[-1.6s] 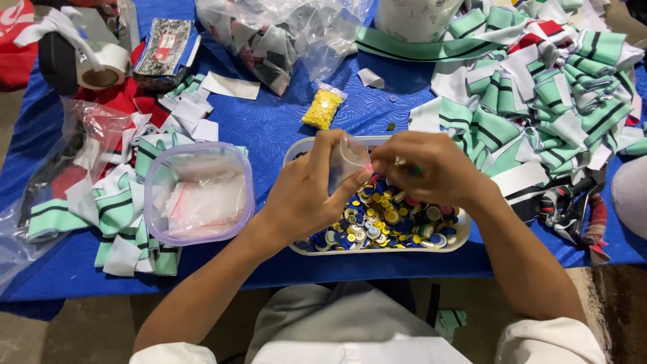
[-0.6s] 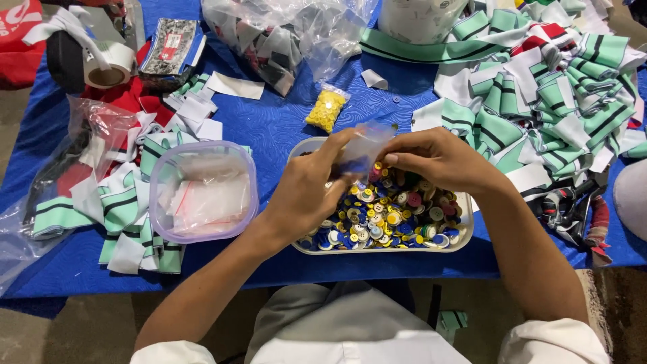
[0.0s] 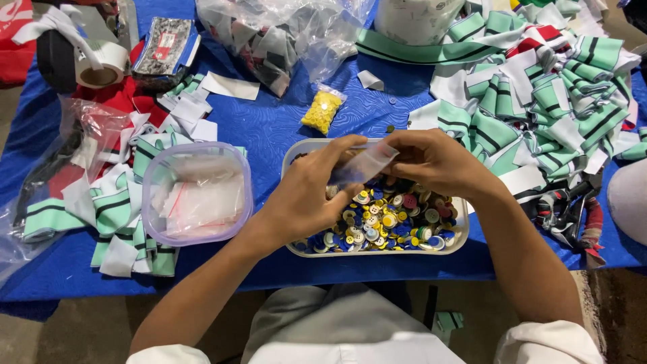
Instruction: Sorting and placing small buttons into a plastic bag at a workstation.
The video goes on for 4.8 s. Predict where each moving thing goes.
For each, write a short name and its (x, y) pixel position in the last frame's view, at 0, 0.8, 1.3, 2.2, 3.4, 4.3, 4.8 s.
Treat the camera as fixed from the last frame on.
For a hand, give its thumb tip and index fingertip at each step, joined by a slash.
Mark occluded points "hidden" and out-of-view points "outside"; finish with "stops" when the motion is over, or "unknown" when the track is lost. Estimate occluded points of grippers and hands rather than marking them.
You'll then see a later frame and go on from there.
left hand: (357, 189)/(368, 139) (349, 185)/(363, 139) (367, 188)/(358, 162) (364, 194)/(355, 159) (356, 183)/(361, 133) (351, 186)/(366, 138) (361, 192)/(365, 153)
right hand: (388, 171)/(374, 162) (382, 174)/(368, 159) (380, 171)/(371, 159) (382, 170)/(371, 164) (385, 190)/(370, 184) (384, 159)/(371, 159) (387, 157)/(369, 150)

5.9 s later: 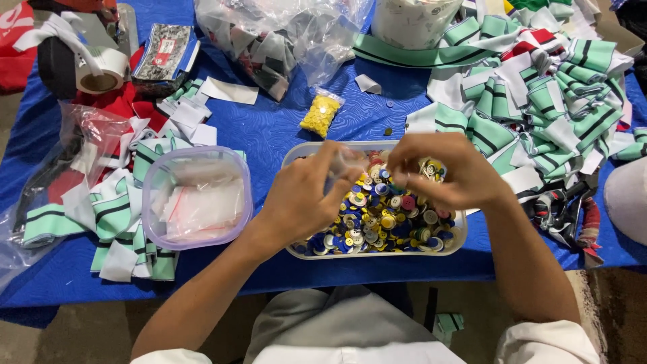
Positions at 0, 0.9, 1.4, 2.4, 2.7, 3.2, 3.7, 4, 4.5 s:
small clear zip bag: (347, 165) (352, 164) (350, 165) (353, 166) (352, 167) (353, 168) (352, 168) (353, 169) (359, 181)
left hand: (361, 177)/(350, 158) (362, 176)/(349, 157) (360, 179)/(350, 157) (362, 180)/(352, 159) (362, 180)/(351, 158) (363, 181)/(352, 157) (365, 183)/(352, 158) (364, 183)/(353, 160) (366, 197)/(359, 171)
right hand: (392, 179)/(382, 171) (382, 209)/(352, 195) (381, 205)/(348, 173) (387, 173)/(363, 172) (382, 171)/(367, 163) (382, 161)/(374, 151) (380, 165)/(364, 167) (380, 162)/(367, 163) (383, 169)/(382, 160)

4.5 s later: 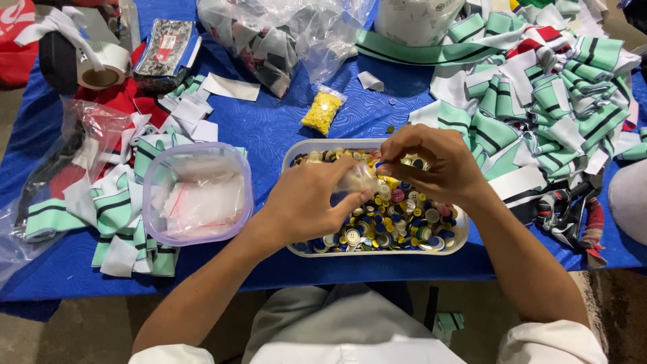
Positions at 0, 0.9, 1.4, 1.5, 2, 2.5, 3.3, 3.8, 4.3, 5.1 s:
small clear zip bag: (359, 180) (348, 145) (349, 154) (350, 159) (348, 165) (353, 172) (350, 172) (352, 173) (354, 176) (357, 187)
left hand: (366, 196)/(360, 170) (347, 171)/(351, 115) (346, 180)/(356, 131) (345, 179)/(357, 134) (353, 186)/(365, 146) (354, 191)/(361, 146) (363, 184)/(354, 159) (363, 186)/(357, 164) (368, 190)/(359, 167) (366, 203)/(365, 180)
right hand: (383, 168)/(382, 159) (368, 218)/(359, 191) (374, 192)/(355, 188) (376, 187)/(359, 182) (382, 161)/(362, 170) (381, 173)/(359, 170) (390, 176)/(360, 164) (378, 176)/(363, 172) (374, 185)/(372, 181) (380, 181)/(369, 180)

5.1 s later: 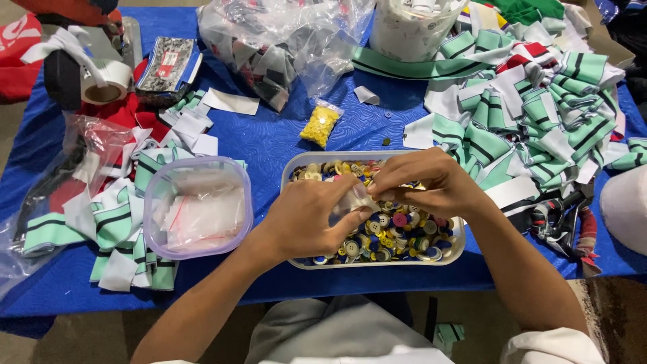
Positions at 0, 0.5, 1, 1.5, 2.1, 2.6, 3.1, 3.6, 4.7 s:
small clear zip bag: (356, 199) (355, 179) (347, 179) (344, 179) (346, 173) (350, 175) (349, 177) (347, 181) (357, 183)
left hand: (364, 216)/(364, 193) (352, 203)/(364, 158) (359, 201)/(358, 162) (356, 198)/(359, 161) (355, 190)/(350, 161) (360, 188)/(357, 172) (361, 189)/(359, 172) (362, 190)/(356, 176) (357, 207)/(372, 159)
right hand: (378, 194)/(367, 193) (390, 240)/(378, 201) (382, 193)/(365, 183) (387, 177)/(365, 166) (396, 172)/(366, 163) (397, 178)/(373, 173) (376, 202)/(375, 199) (378, 201)/(374, 197) (397, 173)/(383, 168)

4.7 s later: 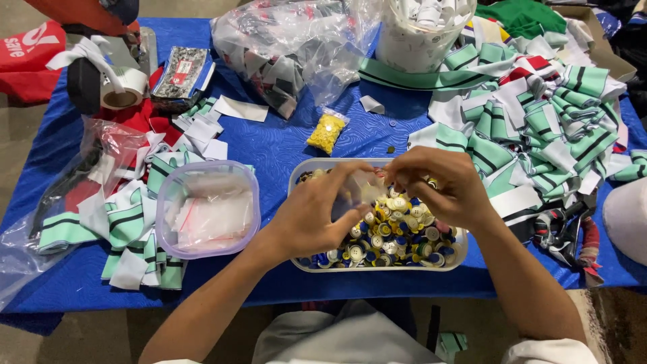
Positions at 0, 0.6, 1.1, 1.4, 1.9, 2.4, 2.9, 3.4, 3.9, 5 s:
small clear zip bag: (362, 188) (357, 174) (353, 177) (351, 174) (353, 176) (354, 177) (359, 193) (362, 203) (367, 195) (358, 179)
left hand: (362, 211)/(376, 165) (350, 198)/(363, 144) (351, 204)/(361, 150) (355, 195)/(360, 146) (356, 199)/(360, 148) (358, 200)/(360, 150) (368, 208)/(365, 181) (371, 220)/(366, 197) (374, 213)/(375, 182) (362, 201)/(367, 163)
right hand: (400, 179)/(387, 175) (373, 220)/(363, 209) (383, 196)/(364, 186) (394, 199)/(365, 184) (381, 200)/(365, 192) (389, 194)/(370, 187) (394, 194)/(381, 198) (390, 194)/(375, 197) (388, 187)/(380, 184) (392, 207)/(371, 201)

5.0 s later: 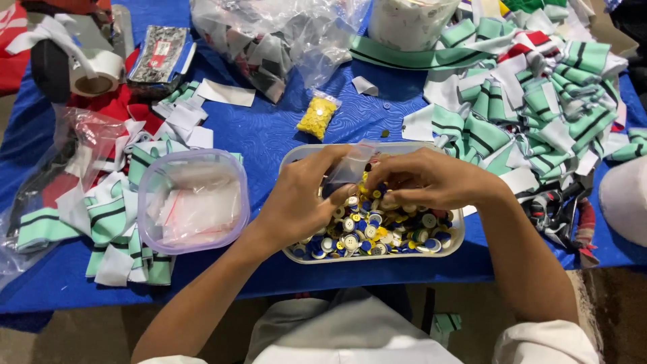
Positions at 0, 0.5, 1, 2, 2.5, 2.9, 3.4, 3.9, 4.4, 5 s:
small clear zip bag: (351, 166) (352, 177) (355, 180) (351, 165) (350, 163) (352, 168) (343, 168) (338, 171) (341, 167) (346, 170)
left hand: (356, 189)/(360, 148) (363, 199)/(357, 162) (366, 193)/(376, 158) (358, 193)/(360, 143) (350, 189)/(356, 144) (355, 189)/(363, 152) (355, 193)/(358, 144) (354, 178)/(343, 159) (351, 173)/(356, 150) (354, 183)/(358, 154)
right hand: (386, 194)/(364, 188) (387, 195)/(364, 188) (387, 180)/(380, 175) (369, 189)/(360, 178) (367, 200)/(356, 193) (370, 189)/(355, 183) (379, 166)/(363, 167) (390, 173)/(366, 165) (369, 189)/(348, 184) (371, 193)/(361, 183)

